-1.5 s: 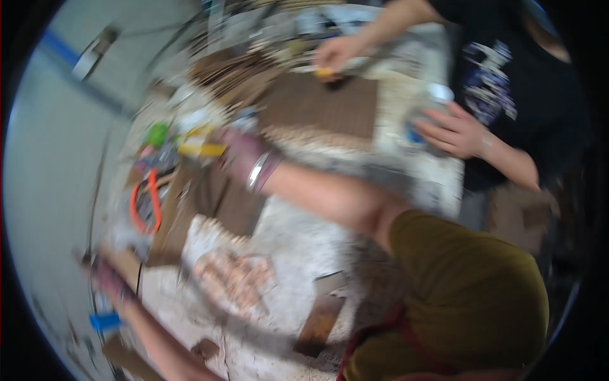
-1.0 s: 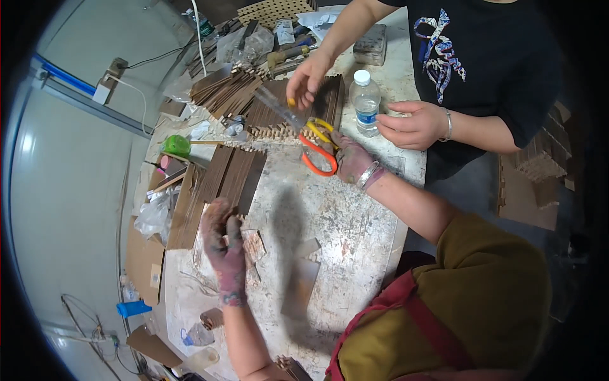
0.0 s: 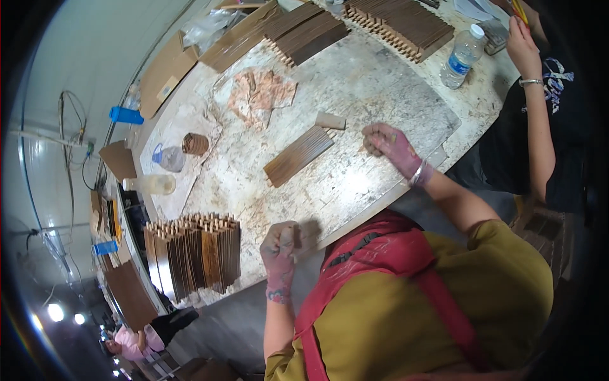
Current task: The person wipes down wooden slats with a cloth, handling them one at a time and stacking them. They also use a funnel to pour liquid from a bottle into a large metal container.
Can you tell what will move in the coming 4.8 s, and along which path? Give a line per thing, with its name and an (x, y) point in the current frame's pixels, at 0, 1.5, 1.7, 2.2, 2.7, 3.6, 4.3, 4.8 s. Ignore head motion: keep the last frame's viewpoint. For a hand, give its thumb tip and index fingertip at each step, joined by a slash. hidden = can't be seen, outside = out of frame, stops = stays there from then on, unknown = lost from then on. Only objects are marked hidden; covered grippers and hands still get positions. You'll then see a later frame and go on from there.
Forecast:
dark wooden slat with dowels: (299, 156) (299, 156) (303, 151) (308, 154) (306, 167) (306, 168) (300, 166) (322, 146)
small grey sanding block: (330, 121) (330, 121) (330, 121) (333, 115) (348, 131) (347, 136) (356, 122) (361, 114)
left hand: (287, 228)/(292, 226) (281, 206)/(285, 203) (282, 185)/(276, 173) (307, 174)/(295, 152) (305, 188)/(291, 166) (303, 189)/(289, 168) (299, 181)/(291, 176) (315, 169)/(299, 151)
right hand: (371, 138)/(364, 135) (356, 121)/(354, 108) (364, 121)/(364, 103) (334, 123)/(328, 110) (347, 142)/(348, 118) (346, 143)/(346, 127) (335, 141)/(337, 122) (371, 101)/(371, 90)

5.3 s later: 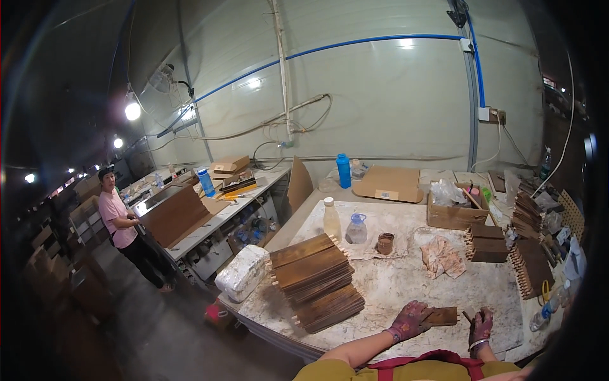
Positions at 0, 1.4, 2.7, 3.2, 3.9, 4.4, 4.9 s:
scissors with orange and yellow handles: (546, 291) (546, 291) (550, 308) (551, 269) (458, 284) (454, 286) (437, 316)
dark wooden slat with dowels: (439, 316) (420, 318) (418, 316) (445, 313) (430, 313) (418, 313) (418, 313)
left hand: (428, 324)/(432, 307) (413, 326)/(420, 308) (413, 325)/(422, 308) (438, 315)/(444, 293) (448, 299)/(450, 297) (444, 302)/(447, 292) (433, 300)/(442, 291)
right hand: (478, 317)/(481, 311) (523, 314)/(526, 308) unknown

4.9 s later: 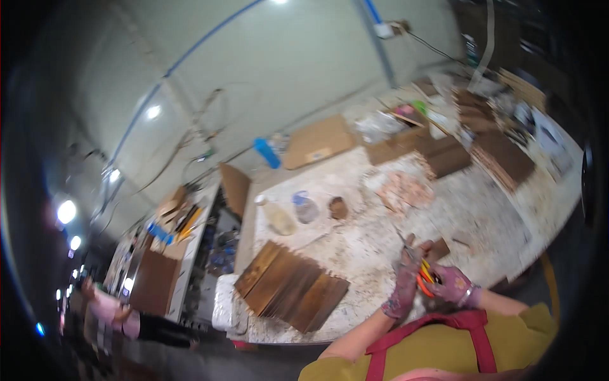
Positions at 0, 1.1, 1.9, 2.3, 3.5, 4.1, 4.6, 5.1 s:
scissors with orange and yellow handles: (422, 269) (392, 224) (400, 242) (398, 212) (407, 226) (391, 231) (421, 195) (404, 208)
left hand: (410, 259)/(415, 240) (382, 299)/(377, 289) (410, 250)/(407, 243) (408, 235)/(407, 230) (410, 243)/(404, 236) (387, 237)/(382, 228) (392, 279)/(388, 273) (384, 282)/(382, 278)
right hand: (424, 286)/(425, 273) (418, 228)/(407, 239) (431, 244)/(413, 251) (409, 214)/(388, 196) (406, 239)/(388, 221) (419, 243)/(396, 248) (439, 204)/(430, 208) (431, 216)/(415, 205)

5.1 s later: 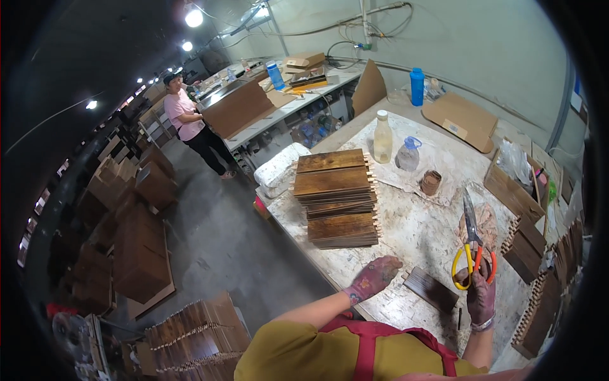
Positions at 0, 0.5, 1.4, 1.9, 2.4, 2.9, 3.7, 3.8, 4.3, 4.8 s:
scissors with orange and yellow handles: (473, 243) (546, 219) hidden hidden hidden hidden hidden hidden hidden hidden
dark wooden slat with dowels: (431, 290) (431, 290) (431, 290) (431, 290) (437, 293) (436, 296) (442, 265) (439, 266) (438, 276) (444, 280)
small grey sanding block: (460, 318) (460, 318) (460, 318) (460, 318) (467, 315) (456, 304) (457, 321) (456, 317) (431, 288) (426, 286)
left hand: (397, 271)/(399, 267) (381, 283)/(386, 277) (372, 282)/(377, 276) (382, 279)/(386, 271) (419, 290)/(433, 274) (420, 296)/(438, 289) (435, 246)/(451, 272) (432, 246)/(445, 275) (434, 261)/(439, 284) (438, 265)/(445, 291)
right hand: (477, 274)/(478, 252) (540, 234)/(538, 229) unknown

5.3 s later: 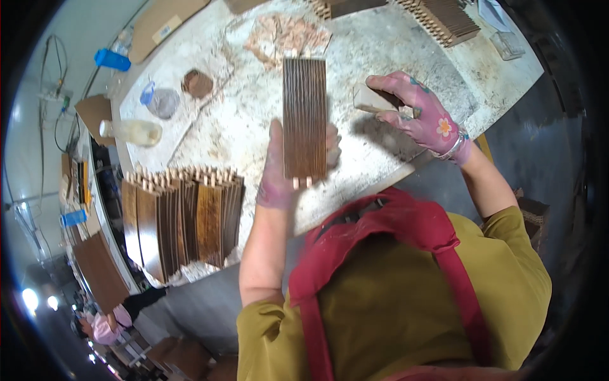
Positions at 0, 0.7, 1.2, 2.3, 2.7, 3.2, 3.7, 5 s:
dark wooden slat with dowels: (304, 119) (323, 130) (290, 146) (274, 144) (279, 146) (303, 143) (321, 117) (304, 167)
small grey sanding block: (374, 99) (351, 81) (418, 70) (410, 70) stops
stained white cloth: (287, 40) (287, 40) (287, 40) (337, 48) (364, 97) (330, 118) (303, 153) (301, 118)
left hand: (269, 116)/(323, 112) (315, 142)/(325, 122) (263, 148)/(304, 140) (248, 152)/(287, 137) (254, 151)/(291, 138) (277, 144)/(313, 137) (289, 151)/(316, 144) (321, 177)/(277, 164)
right hand: (383, 120)/(372, 85) (356, 95)/(350, 71) (414, 74)/(419, 62) (349, 55)/(341, 41) (375, 112)/(371, 100) (338, 127)/(329, 103) (307, 152)/(296, 147) (305, 143)/(301, 137)

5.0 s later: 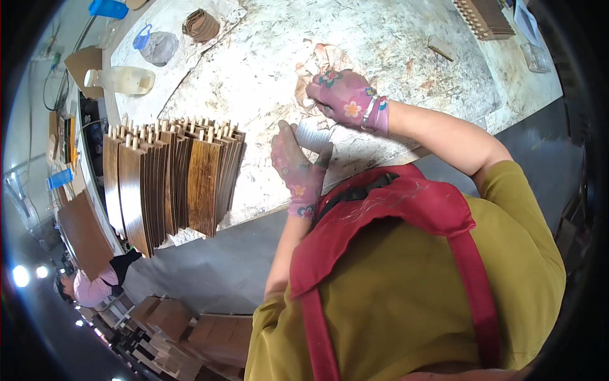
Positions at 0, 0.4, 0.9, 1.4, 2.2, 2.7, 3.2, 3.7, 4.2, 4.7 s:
dark wooden slat with dowels: (315, 130) (330, 97) (327, 106) (324, 114) (328, 108) (325, 109) (321, 108) (325, 122) (320, 120) (311, 122)
stained white cloth: (320, 76) (315, 92) (313, 107) (347, 56) (364, 46) (380, 51) (408, 39) (347, 40) (352, 39) (343, 30)
left hand: (333, 144)/(286, 123) (330, 141)/(280, 121) (325, 144)/(283, 122) (324, 149)/(283, 123) (323, 145)/(286, 120) (291, 158)/(260, 141) (315, 115)/(324, 109) (303, 131)/(339, 122) (291, 137)/(335, 125) (286, 138)/(322, 127)
right hand: (320, 104)/(316, 97) (310, 117)/(303, 109) (326, 115)/(318, 105) (341, 84)/(335, 77) (366, 40)/(367, 31) (378, 65)/(374, 46) (398, 39)/(396, 20) (343, 44)/(342, 37) (349, 44)/(347, 33) (352, 42)/(343, 18)

